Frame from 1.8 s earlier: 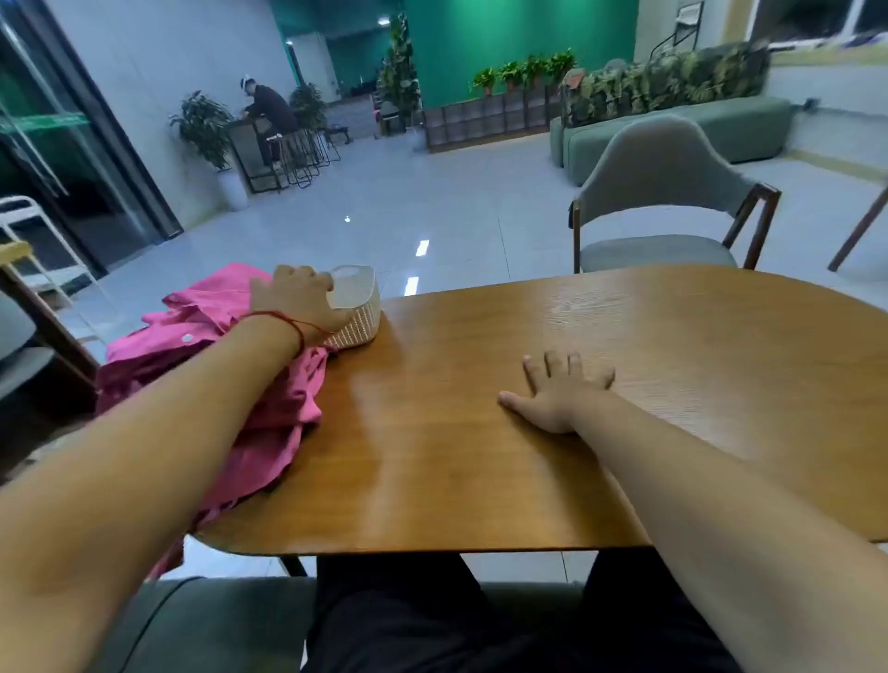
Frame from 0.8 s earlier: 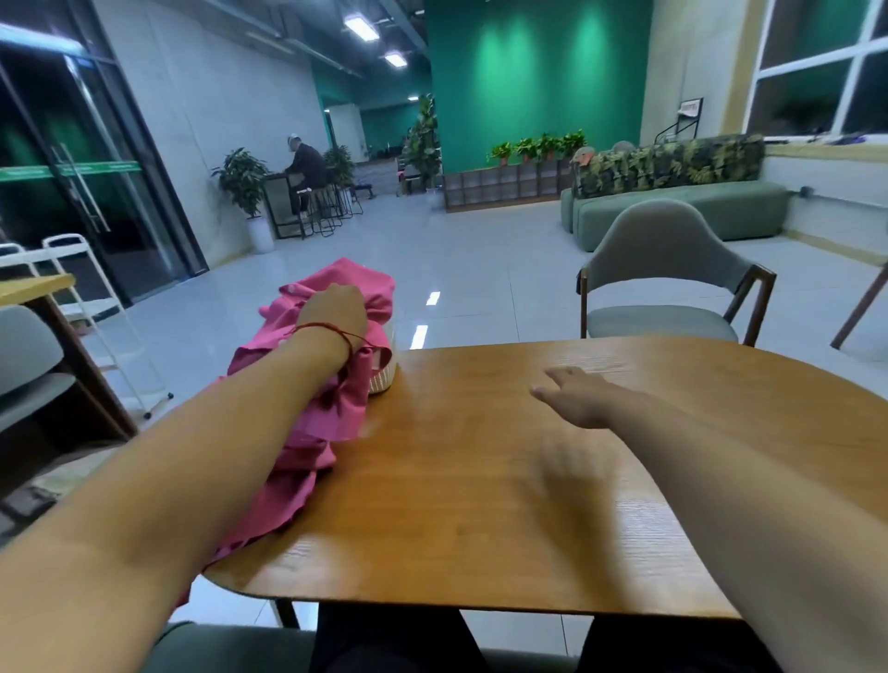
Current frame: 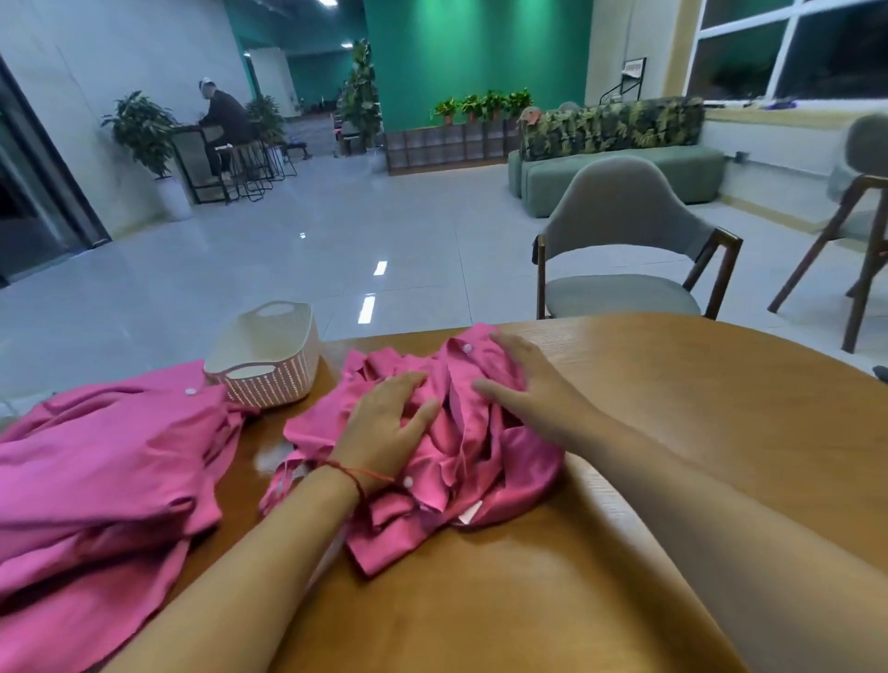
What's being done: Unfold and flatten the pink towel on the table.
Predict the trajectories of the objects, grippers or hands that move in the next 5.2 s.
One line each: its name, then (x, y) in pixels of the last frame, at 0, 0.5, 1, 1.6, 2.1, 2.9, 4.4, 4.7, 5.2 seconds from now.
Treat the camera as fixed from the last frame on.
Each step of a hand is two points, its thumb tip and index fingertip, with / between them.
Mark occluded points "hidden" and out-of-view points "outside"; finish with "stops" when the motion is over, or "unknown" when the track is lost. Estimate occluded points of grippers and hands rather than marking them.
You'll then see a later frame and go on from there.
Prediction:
pink towel: (437, 444) (472, 393) (486, 372) (500, 355) (514, 367) (520, 353) (527, 409) (522, 391) (525, 390)
left hand: (435, 400)/(426, 377) (474, 363)/(480, 356) (455, 362)/(451, 366) (429, 321)/(424, 294) (479, 374)/(472, 378) (458, 398)/(454, 341) (445, 365)/(440, 368) (382, 331)/(395, 328) (531, 437)/(504, 373)
right hand: (472, 381)/(488, 333) (496, 387)/(502, 330) (552, 345)/(544, 329) (591, 330)/(596, 291) (564, 353)/(559, 315) (575, 354)/(577, 309) (547, 378)/(539, 363) (570, 333)/(560, 304) (547, 351)/(515, 314)

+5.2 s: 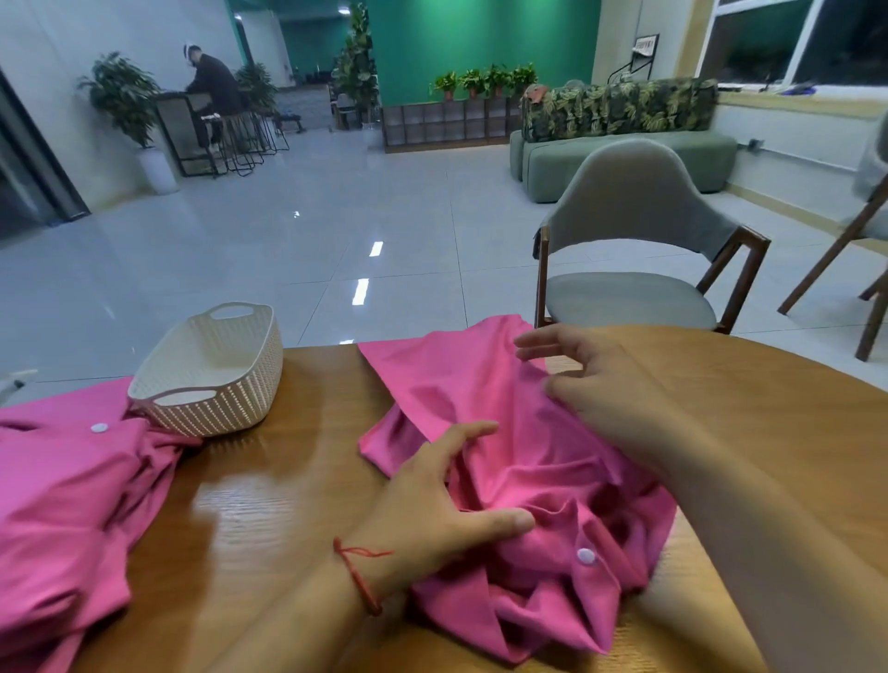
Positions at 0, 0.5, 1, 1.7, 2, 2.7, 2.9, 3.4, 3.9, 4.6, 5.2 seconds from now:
pink towel: (527, 472) (484, 492) (480, 476) (518, 431) (584, 514) (531, 663) outside outside (400, 634) (451, 647) (480, 639)
left hand: (533, 522)/(499, 421) (465, 421)/(459, 425) (430, 405)/(434, 413) (323, 292)/(387, 321) (361, 477)/(387, 448) (206, 506)/(198, 456) (304, 664)/(268, 537) (430, 585)/(427, 529) (514, 546)/(492, 507) (447, 516)/(420, 561) (375, 547)/(361, 489)
right hand: (555, 391)/(516, 343) (487, 485)/(429, 363) (555, 402)/(500, 361) (621, 355)/(582, 346) (675, 408)/(635, 398) (765, 515)/(762, 432) (718, 596)/(705, 525) outside/(542, 621) outside (648, 586)/(657, 608) outside

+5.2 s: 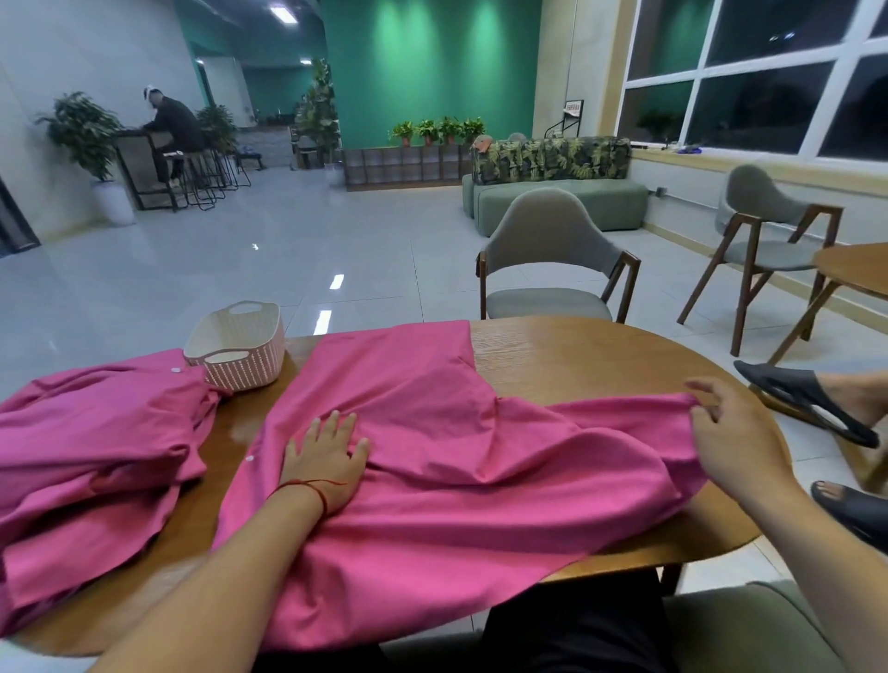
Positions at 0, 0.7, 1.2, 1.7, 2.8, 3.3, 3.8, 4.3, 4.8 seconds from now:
pink towel: (430, 472) (389, 479) (398, 465) (391, 464) (406, 474) (439, 468) (443, 481) (448, 467) (438, 437)
left hand: (365, 439)/(353, 413) (521, 411)/(496, 429) (500, 455)/(491, 468) (498, 446)/(492, 454) (367, 449)/(352, 419) (321, 458)/(304, 430) (332, 456)/(326, 436) (420, 375)/(416, 373) (415, 356)/(409, 341)
right hand: (697, 404)/(683, 384) (549, 561)/(478, 534) (544, 440)/(541, 454) (506, 426)/(514, 440) (570, 408)/(550, 388) (719, 423)/(683, 396) (655, 435)/(638, 424) (525, 386)/(526, 387) (510, 374)/(515, 379)

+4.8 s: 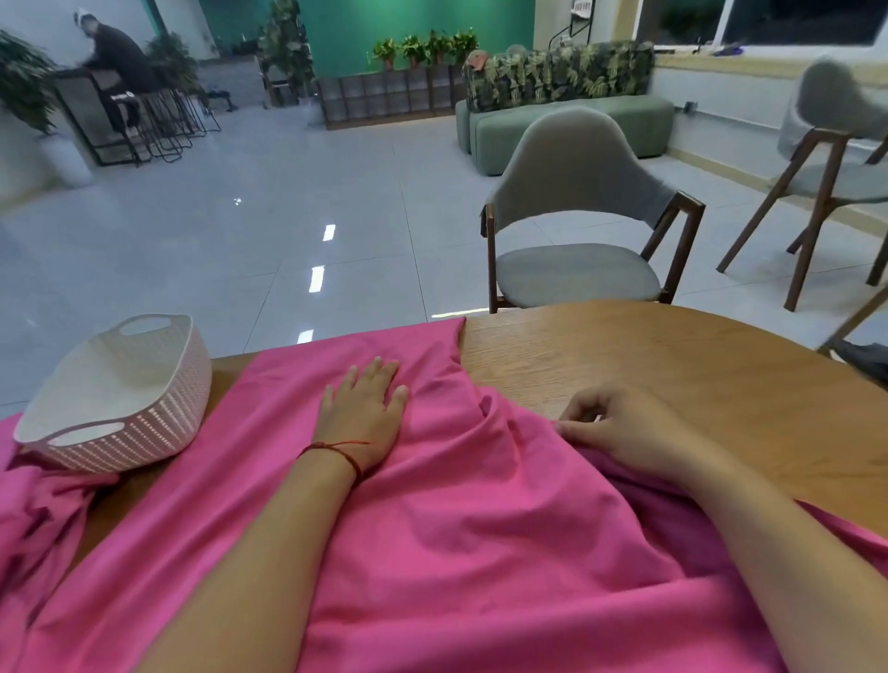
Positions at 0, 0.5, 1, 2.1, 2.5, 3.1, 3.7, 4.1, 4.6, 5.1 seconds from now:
pink towel: (444, 527) (473, 509) (469, 508) (472, 458) (469, 452) (479, 442) (481, 443) (493, 446) (499, 452) (471, 478)
left hand: (403, 387)/(394, 359) (368, 387)/(359, 360) (347, 392)/(344, 365) (406, 335)/(405, 325) (352, 334)/(352, 339) (336, 340)/(334, 321) (418, 338)/(421, 336) (463, 346)/(461, 323) (496, 333)/(487, 314) (291, 404)/(270, 388)
right hand: (554, 427)/(565, 438) (690, 357)/(691, 368) (674, 386)/(671, 365) (562, 326)/(568, 340) (606, 313)/(604, 329) (625, 291)/(626, 295) (615, 332)/(595, 321) (652, 305)/(636, 296) (607, 346)/(609, 324) (582, 380)/(598, 362)

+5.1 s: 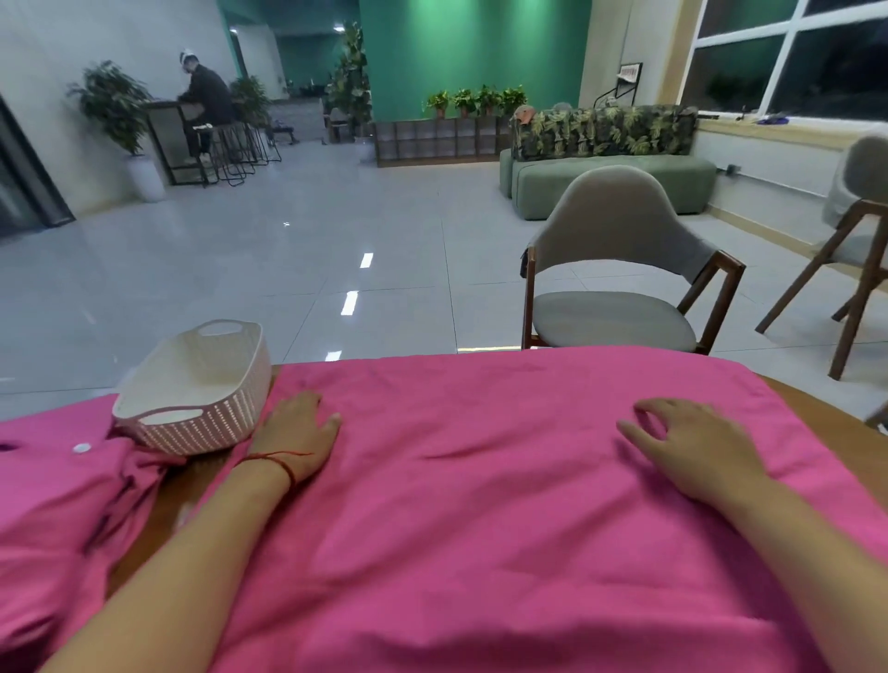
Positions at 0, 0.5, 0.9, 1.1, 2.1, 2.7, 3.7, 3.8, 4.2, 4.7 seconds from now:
pink towel: (499, 506) (493, 538) (492, 529) (491, 527) (482, 506) (488, 486) (519, 581) (528, 582) (532, 595) (542, 624)
left hand: (335, 415)/(316, 398) (292, 415)/(258, 387) (329, 417)/(320, 402) (333, 430)/(320, 400) (436, 401)/(423, 379) (334, 376)/(310, 360) (340, 513)/(307, 468) (347, 510)/(313, 466) (341, 568)/(315, 511) outside/(267, 598)
right hand: (617, 421)/(632, 406) (596, 448)/(610, 405) (595, 447)/(606, 404) (592, 448)/(604, 404) (485, 408)/(492, 382) (613, 366)/(633, 345) (691, 537)/(702, 471) (707, 525)/(716, 465) (714, 577)/(718, 514) outside/(679, 622)

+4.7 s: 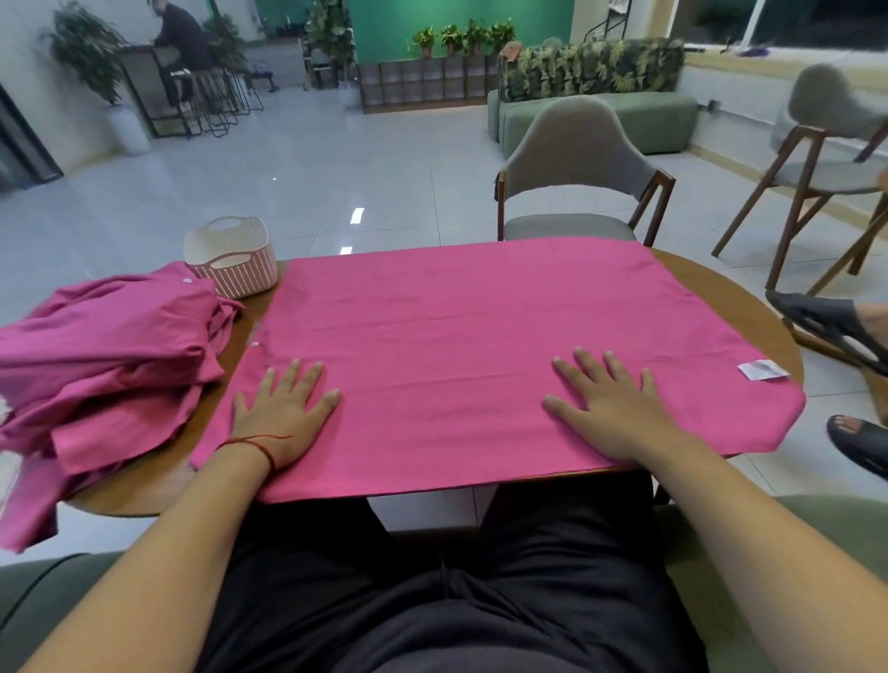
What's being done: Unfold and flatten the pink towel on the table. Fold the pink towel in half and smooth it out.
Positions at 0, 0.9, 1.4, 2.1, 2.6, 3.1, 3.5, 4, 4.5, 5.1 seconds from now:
pink towel: (479, 354) (484, 356) (478, 355) (478, 329) (466, 350) (474, 365) (465, 371) (467, 407) (474, 344) (471, 354)
left hand: (335, 391)/(319, 361) (229, 438)/(198, 429) (204, 425)/(187, 402) (183, 407)/(191, 395) (106, 387)/(144, 383) (217, 343)/(230, 347) (237, 374)/(234, 371) (175, 419)/(173, 408) (267, 298)/(277, 318) (273, 327)/(280, 345)
right hand: (547, 395)/(557, 354) (733, 398)/(791, 380) (783, 385)/(769, 383) (801, 333)/(801, 324) unknown

